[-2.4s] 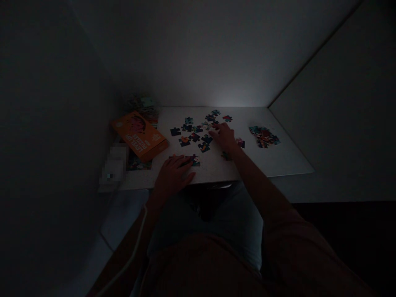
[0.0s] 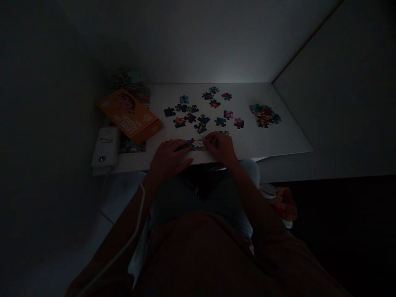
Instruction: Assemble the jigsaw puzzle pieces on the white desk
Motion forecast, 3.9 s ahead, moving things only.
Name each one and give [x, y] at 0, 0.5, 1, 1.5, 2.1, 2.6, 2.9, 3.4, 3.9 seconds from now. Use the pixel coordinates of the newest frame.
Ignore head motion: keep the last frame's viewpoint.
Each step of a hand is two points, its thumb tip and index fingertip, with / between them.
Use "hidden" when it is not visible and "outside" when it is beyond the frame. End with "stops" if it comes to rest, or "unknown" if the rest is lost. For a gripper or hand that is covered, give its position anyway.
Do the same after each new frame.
white and green puzzle piece: [199, 144] [199, 144] [201, 144] [201, 144] [201, 144] [201, 144] [201, 144] [200, 144] [216, 141]
green corner puzzle piece: [224, 134] [224, 134] [223, 136] [215, 143] [211, 143] hidden hidden hidden [228, 142]
strip of joined puzzle pieces: [184, 144] [184, 144] [184, 144] [184, 144] [184, 144] [184, 144] [184, 144] [185, 144] [195, 141]
left hand: [190, 158]/[193, 148] [190, 159]/[193, 148] [189, 158]/[193, 148] [189, 158]/[193, 148] [190, 159]/[193, 147] [190, 158]/[191, 144] [189, 158]/[191, 144] [189, 157]/[188, 142] [188, 154]/[184, 137]
right hand: [204, 141]/[205, 139] [207, 140]/[207, 136] [220, 140]/[225, 133] [213, 148]/[215, 140] [211, 155]/[206, 146] [209, 155]/[207, 141] [210, 155]/[205, 143] [210, 155]/[206, 143] [227, 151]/[225, 141]

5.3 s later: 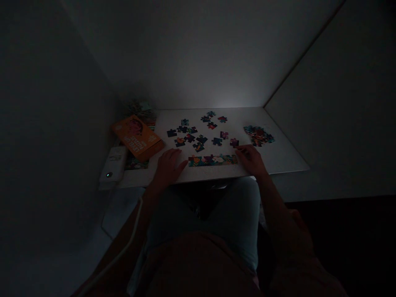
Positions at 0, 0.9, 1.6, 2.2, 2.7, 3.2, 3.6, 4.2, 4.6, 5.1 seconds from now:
dark green puzzle piece: [192, 130] [193, 127] [188, 138] [197, 147] [222, 151] stops
left hand: [183, 160]/[181, 151] [194, 130]/[190, 125] [184, 139]/[183, 137] [197, 152]/[195, 145] [219, 151]/[218, 146] [190, 162]/[192, 155] [186, 167]/[188, 157] stops
right hand: [235, 150]/[235, 149] [234, 149]/[235, 150] [234, 151]/[235, 150] [218, 161]/[221, 156] [230, 150]/[230, 146] [220, 159]/[218, 155] [223, 164]/[218, 158] [223, 165]/[218, 160] [227, 165]/[222, 160] [228, 164]/[223, 159]

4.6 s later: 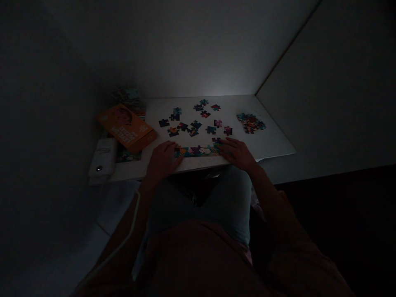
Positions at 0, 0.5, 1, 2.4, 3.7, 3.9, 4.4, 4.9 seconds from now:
dark teal edge puzzle piece: [174, 117] [174, 117] [174, 117] [174, 117] [178, 120] [178, 118] [175, 134] [172, 139]
left hand: [180, 157]/[180, 147] [180, 157]/[180, 149] [180, 157]/[180, 148] [180, 156]/[178, 146] [184, 127]/[175, 120] [182, 123]/[177, 116] [173, 137]/[172, 138] [174, 146]/[167, 134]
right hand: [220, 153]/[216, 149] [221, 152]/[217, 148] [221, 152]/[217, 148] [216, 151]/[210, 147] [220, 145]/[218, 135] stops

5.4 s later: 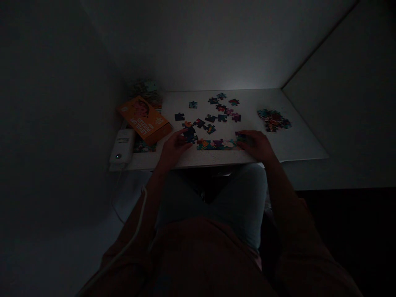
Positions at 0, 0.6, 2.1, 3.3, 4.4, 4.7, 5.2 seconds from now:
dark teal edge puzzle piece: [190, 134] [185, 135] [180, 130] stops
light teal corner puzzle piece: [222, 96] [222, 96] [222, 96] [222, 96] [220, 95] [210, 102] [193, 144]
right hand: [237, 143]/[237, 134] [237, 142]/[237, 134] [237, 140]/[237, 132] [242, 137]/[244, 130] [218, 100]/[223, 95] [212, 103]/[212, 100] [212, 133]/[210, 131]

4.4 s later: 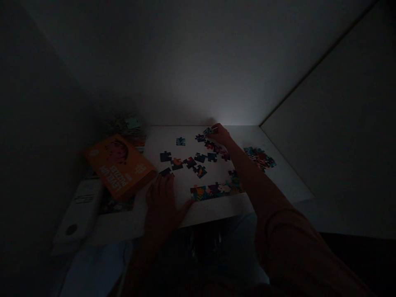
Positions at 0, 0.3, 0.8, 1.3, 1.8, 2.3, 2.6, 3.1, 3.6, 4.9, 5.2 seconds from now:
light teal corner puzzle piece: [209, 131] [201, 145] [183, 197] [184, 197] [187, 198] [188, 199] [188, 199] [192, 199] stops
magenta puzzle piece: [225, 155] [225, 155] [225, 155] [225, 155] [225, 155] [225, 155] [225, 155] [225, 155] [225, 155] [233, 153] [232, 153]
left hand: [188, 197]/[173, 174] [190, 195]/[174, 173] [182, 199]/[181, 182] [183, 197]/[181, 183] [190, 200]/[190, 186] [194, 207]/[195, 193] [193, 207]/[197, 193] [192, 204]/[189, 183] [192, 201]/[185, 182] [191, 200]/[180, 180] [194, 198]/[185, 177]
right hand: [206, 136]/[210, 131] [203, 145]/[202, 140] [205, 180]/[203, 175] [235, 181]/[234, 174] [236, 181]/[234, 174] [233, 183]/[232, 172] [233, 183]/[230, 172] [234, 182]/[232, 172] [229, 163]/[230, 155] [238, 152]/[239, 153] [235, 151]/[238, 153]

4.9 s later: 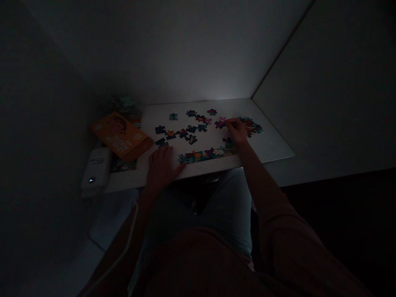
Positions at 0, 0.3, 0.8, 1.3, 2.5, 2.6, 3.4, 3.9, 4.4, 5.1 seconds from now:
navy blue puzzle piece: [160, 130] [160, 130] [160, 130] [160, 130] [160, 130] [160, 130] [167, 128] [170, 124] stops
orange and dark puzzle piece: [171, 134] [171, 134] [171, 133] hidden [178, 129] stops
dark red and blue puzzle piece: [183, 133] [183, 133] [181, 129] [183, 123] stops
dark puzzle piece with yellow patch: [192, 139] [192, 139] [188, 133] [189, 127] stops
left hand: [182, 162]/[173, 147] [186, 161]/[178, 146] [198, 145]/[190, 134] [191, 130]/[182, 124] [175, 137]/[168, 129] [175, 137]/[168, 130] [178, 130]/[174, 127] [177, 128]/[174, 122] [169, 127]/[169, 126] [168, 125]/[169, 129]

